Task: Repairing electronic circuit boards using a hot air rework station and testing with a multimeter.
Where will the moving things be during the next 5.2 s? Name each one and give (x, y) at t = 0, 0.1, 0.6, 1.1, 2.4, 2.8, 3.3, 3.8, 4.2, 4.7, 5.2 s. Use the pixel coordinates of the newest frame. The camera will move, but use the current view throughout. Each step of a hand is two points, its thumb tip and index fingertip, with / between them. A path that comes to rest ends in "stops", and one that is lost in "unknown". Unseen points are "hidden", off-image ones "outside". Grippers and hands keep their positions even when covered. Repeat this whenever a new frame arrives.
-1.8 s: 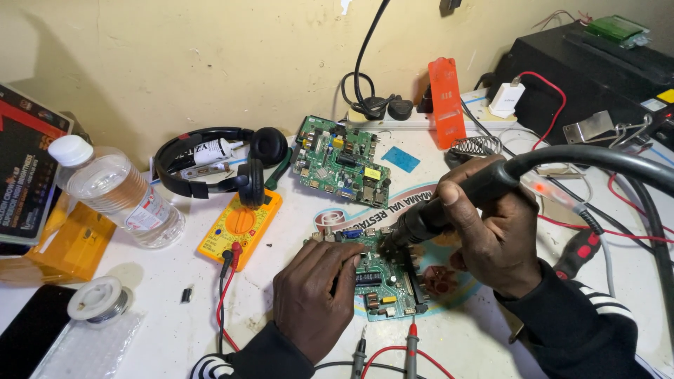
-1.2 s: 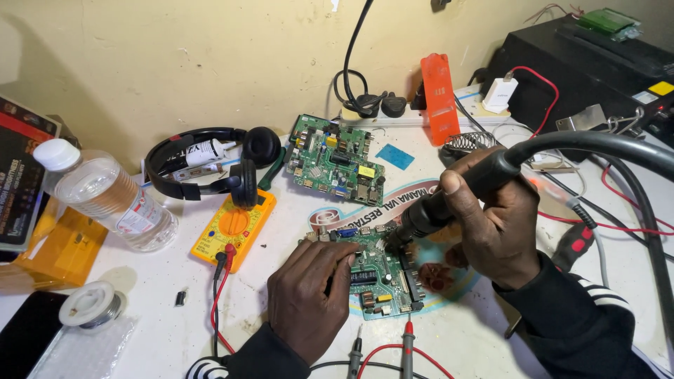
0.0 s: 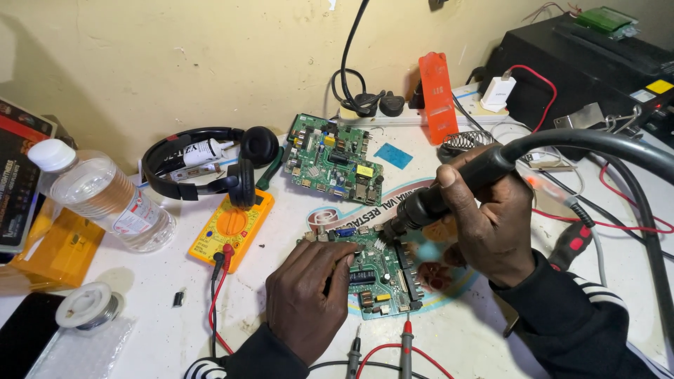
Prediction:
black hot air rework handpiece: (451, 193) (449, 193) (446, 194) (444, 196) (440, 205) (446, 204) (440, 207) (449, 207) (438, 210) (446, 208) (439, 210)
right hand: (449, 169)/(450, 178) (447, 171)/(449, 179) (444, 174)/(445, 179) (443, 176)/(444, 182) (436, 189)/(438, 192) (444, 189)/(445, 194) (438, 192)/(440, 197) (448, 191)/(449, 193) (436, 199)/(436, 201) (446, 194)/(443, 200) (438, 197)/(438, 200)

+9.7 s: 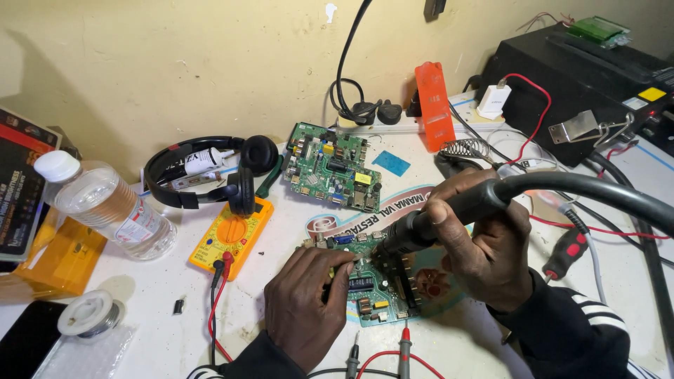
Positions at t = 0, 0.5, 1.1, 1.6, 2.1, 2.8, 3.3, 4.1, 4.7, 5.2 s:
right hand: (440, 205)/(439, 207) (438, 210)/(440, 211) (438, 208)/(442, 209) (444, 204)/(447, 207) (440, 209)/(439, 209) (440, 210)/(440, 211) (441, 209)/(443, 213) (448, 198)/(451, 203) (448, 191)/(450, 197) (441, 194)/(443, 199)

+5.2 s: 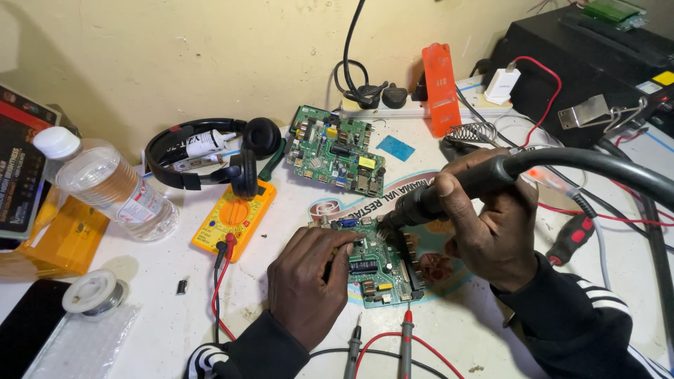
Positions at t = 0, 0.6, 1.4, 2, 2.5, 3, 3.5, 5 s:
thin metal tweezers: (357, 240) (357, 240) (358, 244) (318, 219) (347, 223) (350, 210) (344, 220) (342, 230)
left hand: (344, 246)/(358, 236) (345, 247)/(358, 235) (348, 250)/(359, 237) (307, 228)/(317, 220) (344, 242)/(344, 214) (379, 279)/(356, 208) (339, 233)/(344, 216) (332, 234)/(342, 227)
right hand: (447, 176)/(448, 182) (441, 189)/(440, 188) (449, 187)/(451, 191) (455, 184)/(458, 187) (452, 185)/(452, 189) (454, 186)/(452, 189) (447, 189)/(447, 187) (454, 185)/(454, 185)

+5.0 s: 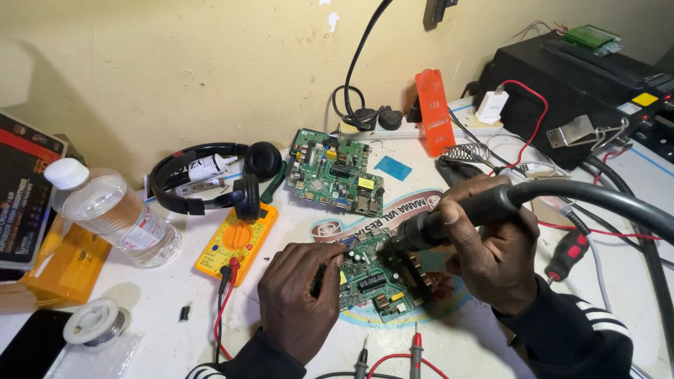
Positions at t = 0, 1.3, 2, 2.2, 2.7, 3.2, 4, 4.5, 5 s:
thin metal tweezers: (345, 252) (366, 256) (337, 232) (332, 230) (321, 235) stops
left hand: (336, 256)/(346, 249) (345, 270)/(363, 253) (333, 252)/(337, 230) (327, 250)/(329, 230) (313, 244)/(316, 236) stops

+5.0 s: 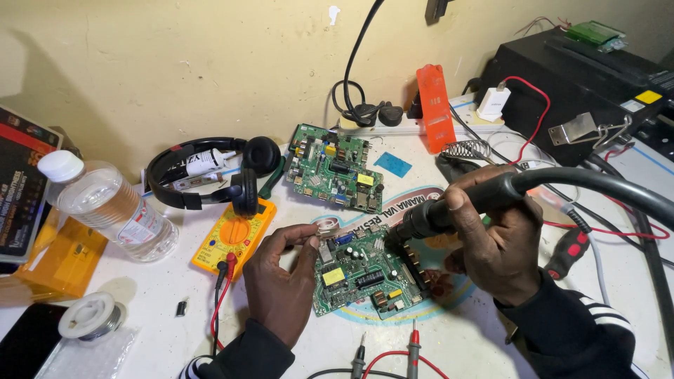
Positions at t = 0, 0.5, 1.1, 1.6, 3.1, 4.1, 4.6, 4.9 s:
black hot air rework handpiece: (458, 207) (452, 208) (448, 206) (445, 211) (444, 219) (460, 207) (458, 212) (461, 206)
right hand: (458, 192)/(457, 196) (453, 191)/(451, 198) (450, 191)/(449, 198) (447, 198)/(447, 198) (444, 209)/(445, 205) (460, 191)/(459, 196) (457, 194)/(456, 200) (461, 191)/(462, 197)

